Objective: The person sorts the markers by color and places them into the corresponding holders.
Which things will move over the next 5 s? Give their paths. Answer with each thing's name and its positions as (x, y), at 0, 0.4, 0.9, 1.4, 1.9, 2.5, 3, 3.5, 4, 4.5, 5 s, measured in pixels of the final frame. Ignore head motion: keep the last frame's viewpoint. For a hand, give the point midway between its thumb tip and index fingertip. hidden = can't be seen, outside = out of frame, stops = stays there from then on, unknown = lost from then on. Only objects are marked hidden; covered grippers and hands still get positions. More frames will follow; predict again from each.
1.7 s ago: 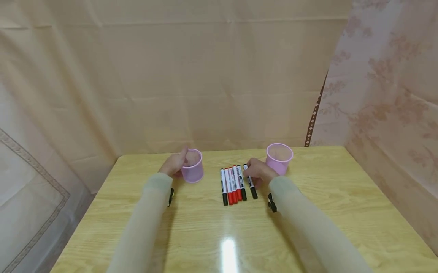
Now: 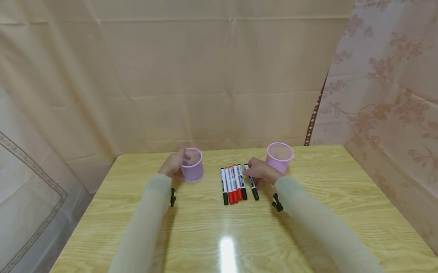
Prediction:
white marker with black cap: (252, 183) (250, 180) (247, 177) (241, 175) (235, 169) (219, 169) (211, 165) (203, 160) (199, 155) (194, 148) (192, 144)
right hand: (247, 173) (245, 168) (240, 166) (235, 165) (229, 159) (213, 159) (206, 155) (201, 147) (199, 142) (197, 135) (195, 131)

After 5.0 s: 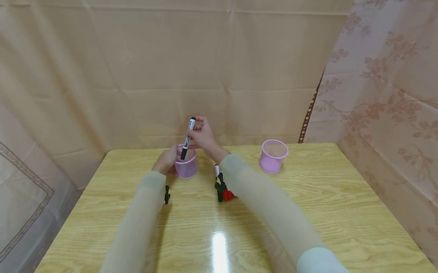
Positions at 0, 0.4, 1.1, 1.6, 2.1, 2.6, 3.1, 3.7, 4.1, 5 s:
white marker with black cap: (188, 139) (186, 141) (185, 144) (184, 147) (183, 150) (182, 153) (182, 156) stops
right hand: (191, 126) (188, 127) (186, 129) (185, 131) (183, 135) (180, 137) (181, 139) stops

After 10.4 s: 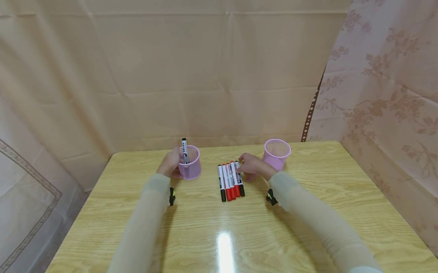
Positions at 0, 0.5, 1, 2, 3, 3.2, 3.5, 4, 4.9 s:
white marker with black cap: (240, 179) (243, 179) (243, 179) (244, 179) (243, 171) (241, 170) (241, 170) (234, 170) (218, 169)
right hand: (239, 166) (239, 169) (239, 169) (239, 169) (238, 162) (237, 160) (236, 160) (230, 159) (214, 157)

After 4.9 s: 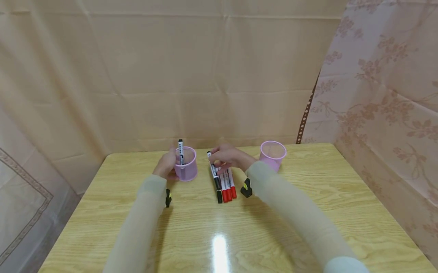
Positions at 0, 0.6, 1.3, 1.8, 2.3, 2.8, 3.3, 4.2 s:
white marker with black cap: (214, 171) (204, 167) (198, 163) (194, 158) (188, 150) (188, 144) (188, 144) (185, 151)
right hand: (210, 159) (202, 154) (195, 151) (192, 145) (189, 136) (192, 130) (190, 131) (184, 137)

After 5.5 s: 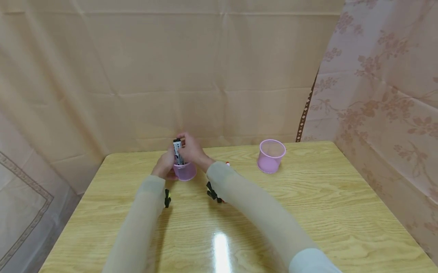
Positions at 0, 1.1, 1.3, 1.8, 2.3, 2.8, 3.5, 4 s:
right hand: (180, 144) (181, 147) (181, 147) (181, 147) (181, 147) (181, 145) (194, 143) (207, 163)

